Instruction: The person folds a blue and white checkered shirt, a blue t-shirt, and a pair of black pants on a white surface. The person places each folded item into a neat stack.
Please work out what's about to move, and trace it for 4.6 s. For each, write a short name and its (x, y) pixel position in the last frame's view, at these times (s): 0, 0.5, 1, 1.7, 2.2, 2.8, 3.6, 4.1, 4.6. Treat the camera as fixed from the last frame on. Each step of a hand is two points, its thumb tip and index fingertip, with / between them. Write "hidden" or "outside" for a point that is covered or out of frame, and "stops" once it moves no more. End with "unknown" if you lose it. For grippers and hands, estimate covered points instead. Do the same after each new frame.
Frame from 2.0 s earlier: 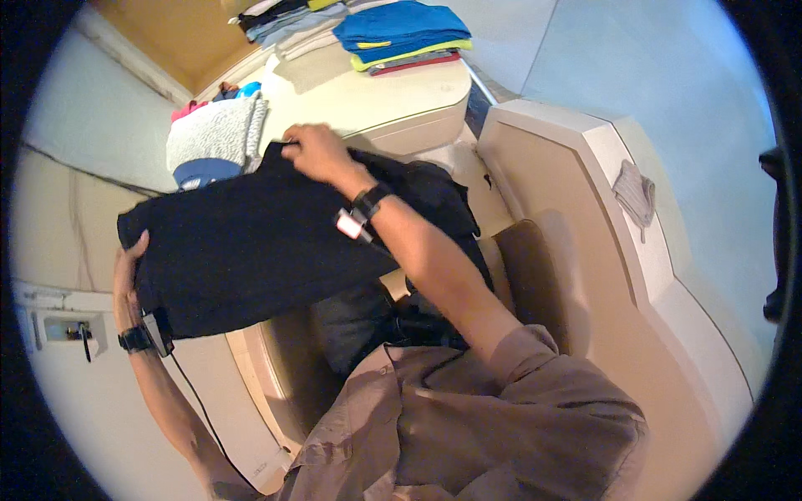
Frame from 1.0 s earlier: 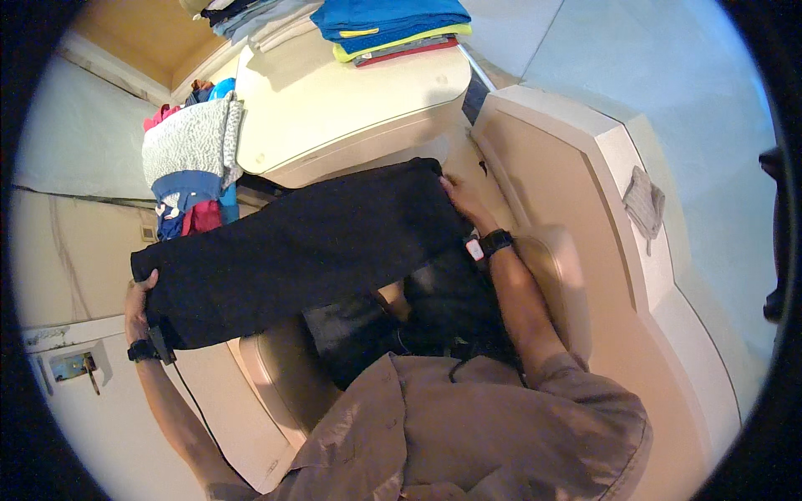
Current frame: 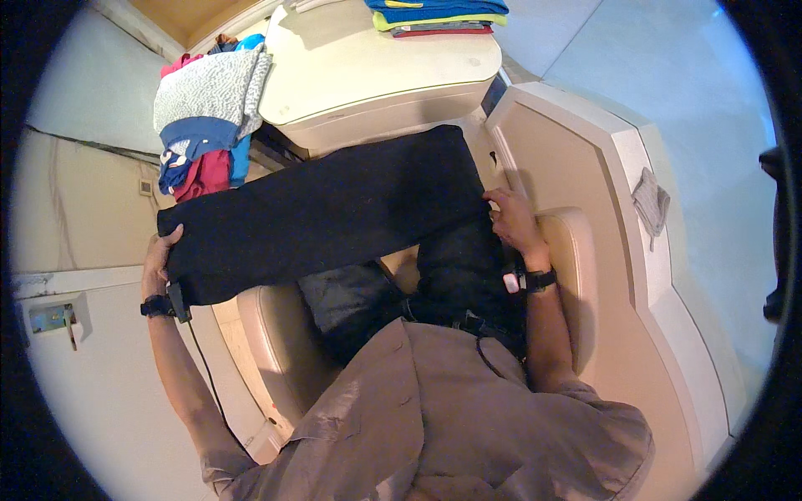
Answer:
black pants: (332, 210) (323, 216) (325, 216) (307, 217) (306, 203) (375, 204) (357, 206) (367, 197) (385, 200)
left hand: (182, 225)/(187, 222) (189, 221)/(195, 220) (188, 221)/(196, 222) (174, 210)/(179, 215) (182, 211)/(184, 208) (312, 153)/(301, 135) (340, 270)/(307, 238) (346, 281)/(343, 262) (324, 227)/(310, 215)
right hand: (491, 213)/(484, 197) (481, 207)/(476, 195) (501, 203)/(491, 195) (348, 264)/(328, 221) (311, 272)/(288, 239) (321, 288)/(307, 282) (362, 188)/(371, 176) (401, 199)/(397, 187) (454, 189)/(458, 181)

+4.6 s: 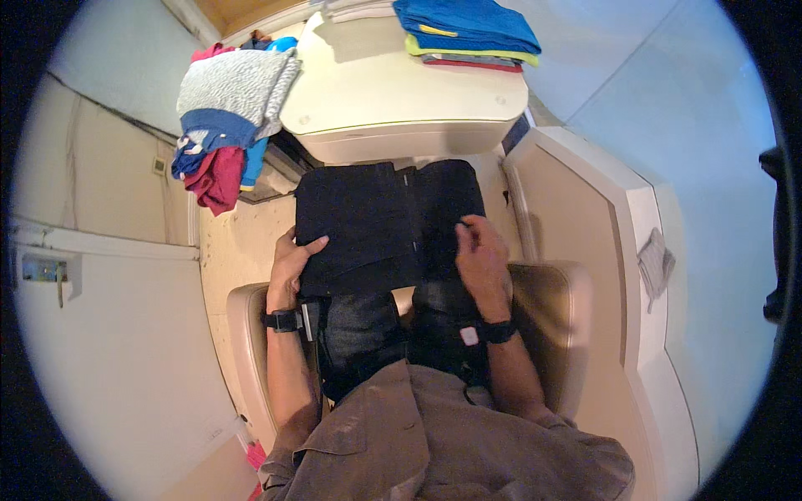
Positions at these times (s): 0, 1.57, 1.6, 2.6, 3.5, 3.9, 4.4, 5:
black pants: (391, 225) (386, 222) (381, 223) (433, 232) (441, 221) (371, 208) (356, 225) (380, 216)
left hand: (326, 241)/(315, 227) (394, 284)/(385, 259) (394, 285)/(384, 258) (484, 157)/(483, 167) (487, 189)/(480, 154) (438, 202)/(438, 191) (445, 186)/(435, 180) (458, 223)/(459, 216)
right hand: (461, 226)/(467, 219) (493, 203)/(484, 200) (492, 202)/(482, 199) (540, 197)/(537, 183) (537, 158)/(547, 170) (518, 152)/(522, 162) (472, 214)/(473, 229) (494, 208)/(496, 218)

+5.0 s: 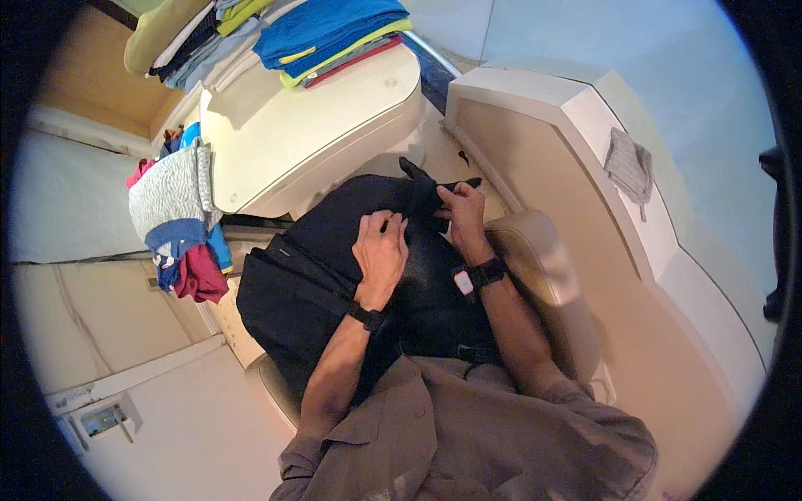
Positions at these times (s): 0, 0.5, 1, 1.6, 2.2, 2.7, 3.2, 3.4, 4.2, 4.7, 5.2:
black pants: (332, 250) (341, 250) (342, 250) (351, 248) (340, 247) (357, 232) (373, 204) (376, 211) (328, 264) (338, 266) (338, 252)
left hand: (402, 224)/(399, 216) (424, 228)/(415, 215) (427, 213)/(424, 201) (430, 224)/(428, 211) (427, 228)/(425, 215) (378, 171)/(377, 136) (412, 81)/(420, 83) (428, 73)/(424, 66) (278, 261)/(263, 253) (365, 332)/(343, 296) (331, 308)/(322, 287)
right hand: (438, 186)/(445, 194) (446, 189)/(455, 188) (416, 180)/(433, 168) (456, 174)/(455, 179) (468, 90)/(493, 75) (446, 140)/(465, 104) (487, 99)/(503, 84) (499, 105)/(515, 92) (372, 255)/(353, 250) (407, 228)/(390, 210) (438, 200)/(430, 181)

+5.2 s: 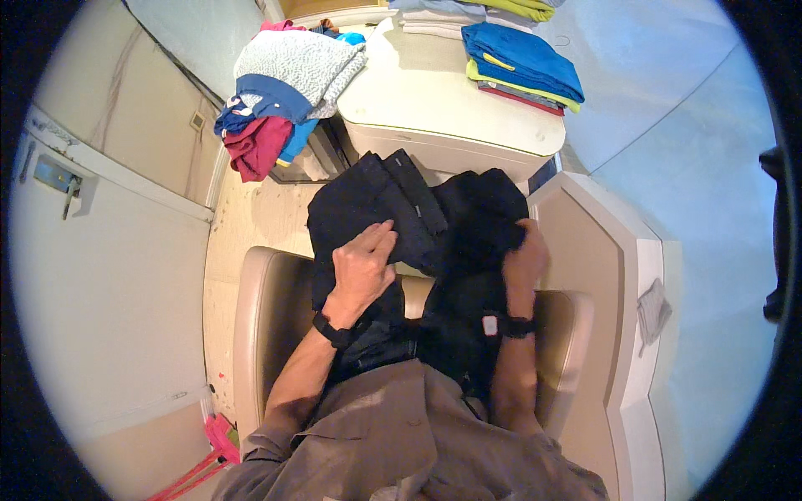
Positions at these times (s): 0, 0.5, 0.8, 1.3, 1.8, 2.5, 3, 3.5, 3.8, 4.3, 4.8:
black pants: (420, 219) (432, 244) (434, 243) (446, 240) (441, 67) (425, 105) (442, 110) (423, 78) (430, 76) (445, 120) (421, 120)
left hand: (382, 257)/(394, 233) (362, 303)/(377, 281) (372, 267)/(362, 244) (337, 235)/(311, 206) (304, 61)/(292, 38) (448, 145)/(455, 117) (481, 153)/(506, 128) (505, 81)/(497, 84) (505, 103)/(509, 94) (500, 179)/(521, 170) (469, 120)/(468, 106)
right hand: (513, 242)/(519, 224) (604, 217)/(606, 213) (599, 219)/(601, 223) (617, 200)/(609, 199) (658, 157)/(650, 155) (569, 168)/(566, 171) (577, 150)/(579, 152) (558, 120)/(548, 122) (518, 113)/(509, 115) (599, 160)/(583, 149) (563, 166)/(567, 169)

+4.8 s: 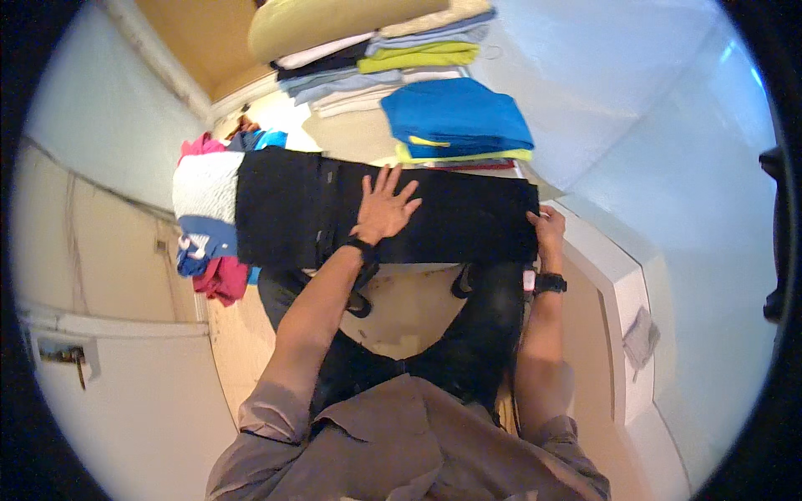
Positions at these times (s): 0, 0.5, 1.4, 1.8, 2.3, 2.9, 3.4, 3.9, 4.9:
black pants: (370, 213) (372, 213) (372, 215) (372, 212) (376, 211) (340, 199) (330, 206) (320, 208) (313, 205)
left hand: (417, 202)/(413, 182) (350, 224)/(344, 198) (327, 206)/(327, 197) (303, 186)/(299, 186) (353, 210)/(345, 191) (335, 221)/(331, 210) (299, 255)/(294, 252) (276, 250)/(276, 256) (240, 228)/(248, 219)
right hand: (528, 211)/(533, 210) (530, 215)/(535, 215) (524, 218)/(525, 223) (524, 217)/(526, 219) (530, 212)/(528, 211) (351, 215)/(364, 196) (361, 232)/(366, 212) (359, 235)/(361, 225) (302, 163)/(308, 160)

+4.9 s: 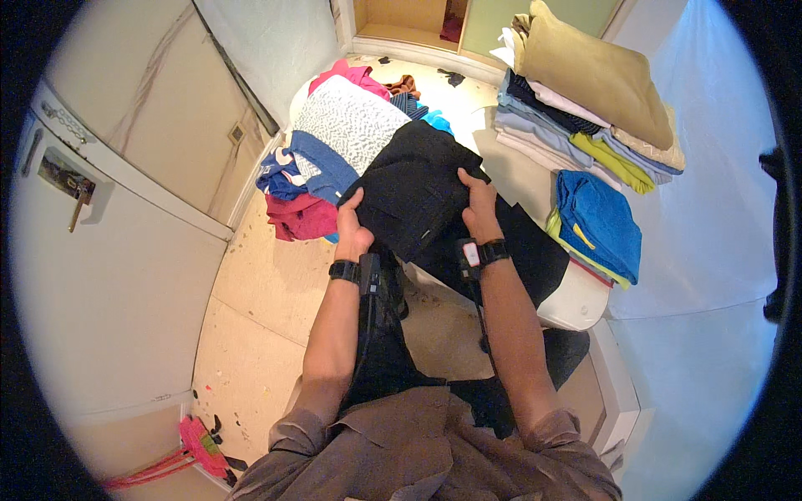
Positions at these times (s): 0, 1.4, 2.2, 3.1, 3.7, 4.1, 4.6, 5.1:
black pants: (445, 213) (451, 223) (455, 224) (452, 216) (460, 219) (459, 225) (457, 221) (453, 217)
left hand: (361, 187)/(371, 182) (365, 213)/(358, 215) (380, 215)/(386, 220) (342, 184)/(359, 177) (366, 196)/(366, 190) (380, 209)/(372, 202) (394, 225)/(377, 218) (404, 228)/(386, 221)
right hand: (459, 169)/(461, 168) (457, 209)/(473, 210) (430, 197)/(413, 195) (413, 214)/(410, 204) (426, 209)/(434, 213) (507, 285)/(516, 281) (456, 266)/(476, 251) (473, 257)/(476, 242)

